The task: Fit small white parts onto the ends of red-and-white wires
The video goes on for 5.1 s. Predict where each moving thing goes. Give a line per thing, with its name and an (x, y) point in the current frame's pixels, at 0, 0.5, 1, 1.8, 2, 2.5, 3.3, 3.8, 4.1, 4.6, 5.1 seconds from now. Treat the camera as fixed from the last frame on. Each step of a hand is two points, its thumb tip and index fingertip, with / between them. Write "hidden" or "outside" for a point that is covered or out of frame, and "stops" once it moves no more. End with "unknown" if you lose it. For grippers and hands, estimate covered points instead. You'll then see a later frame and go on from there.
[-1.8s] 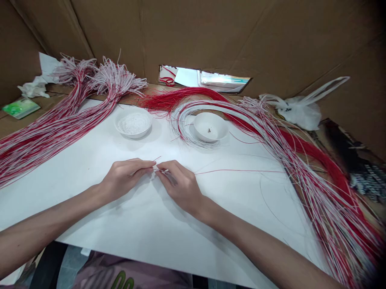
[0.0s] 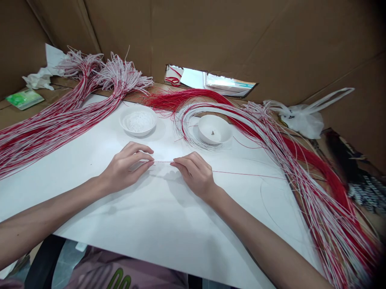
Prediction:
left hand: (151, 163)/(155, 162) (148, 163)/(154, 162) (146, 161)/(151, 160) (154, 167)/(159, 165) (149, 165)/(153, 165) (156, 167)/(162, 164) (155, 167)/(161, 167) (159, 169)/(165, 168) (156, 169)/(160, 170) (144, 159)/(148, 160) (156, 166)/(159, 167)

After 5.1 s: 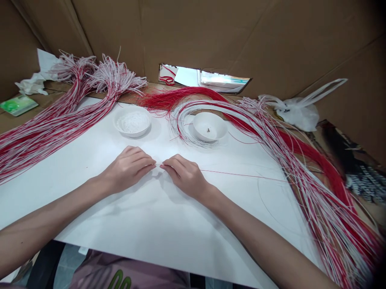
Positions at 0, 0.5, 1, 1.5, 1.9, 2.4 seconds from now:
red-and-white wire: (222, 173) (222, 171) (222, 172) (222, 171) (254, 180) (256, 164)
left hand: (151, 166)/(154, 167) (155, 168)/(160, 168) (150, 170)/(155, 166) (144, 165)/(149, 165) (162, 166)/(168, 163) (301, 109)/(267, 132)
right hand: (164, 166)/(164, 167) (163, 168)/(165, 170) (161, 170)/(165, 173) (161, 168)/(166, 170) (174, 154)/(173, 154) (262, 187)/(252, 179)

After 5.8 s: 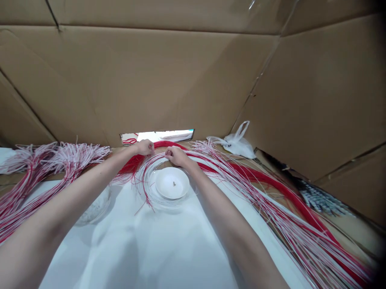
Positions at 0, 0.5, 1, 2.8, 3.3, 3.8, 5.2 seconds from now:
red-and-white wire: hidden hidden hidden (56, 104) (140, 53) (179, 243) (181, 220)
right hand: (164, 156)/(166, 153) (164, 156)/(165, 152) (163, 156)/(165, 153) (186, 134)/(193, 143) unknown

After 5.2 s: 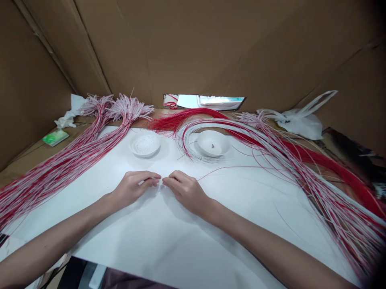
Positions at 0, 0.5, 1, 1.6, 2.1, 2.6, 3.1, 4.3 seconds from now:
left hand: (154, 178)/(159, 177) (149, 149)/(151, 148) (151, 145)/(148, 149) (154, 175)/(155, 177) (147, 150)/(148, 149) (148, 149)/(146, 149) (147, 157)/(148, 156) (143, 148)/(144, 153)
right hand: (167, 183)/(164, 184) (171, 180)/(167, 183) (170, 179)/(168, 184) (175, 178)/(174, 180) stops

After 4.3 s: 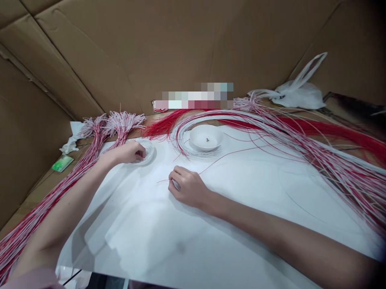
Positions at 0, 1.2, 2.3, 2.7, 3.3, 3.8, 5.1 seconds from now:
left hand: (140, 157)/(142, 161) (143, 155)/(145, 154) (140, 158)/(141, 159) (142, 181)/(144, 185) (142, 157)/(144, 160) (142, 154)/(143, 157) (142, 171)/(146, 173)

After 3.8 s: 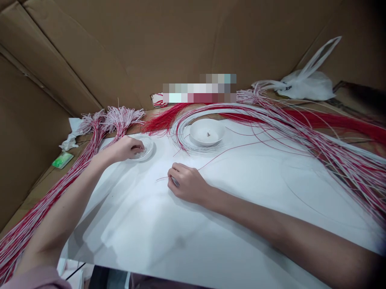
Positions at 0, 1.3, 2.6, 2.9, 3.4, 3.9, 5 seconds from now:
left hand: (140, 150)/(142, 153) (141, 167)/(145, 169) (138, 148)/(141, 150) (139, 164)/(142, 164) (143, 176)/(145, 175) (140, 153)/(143, 152) (136, 171)/(140, 173)

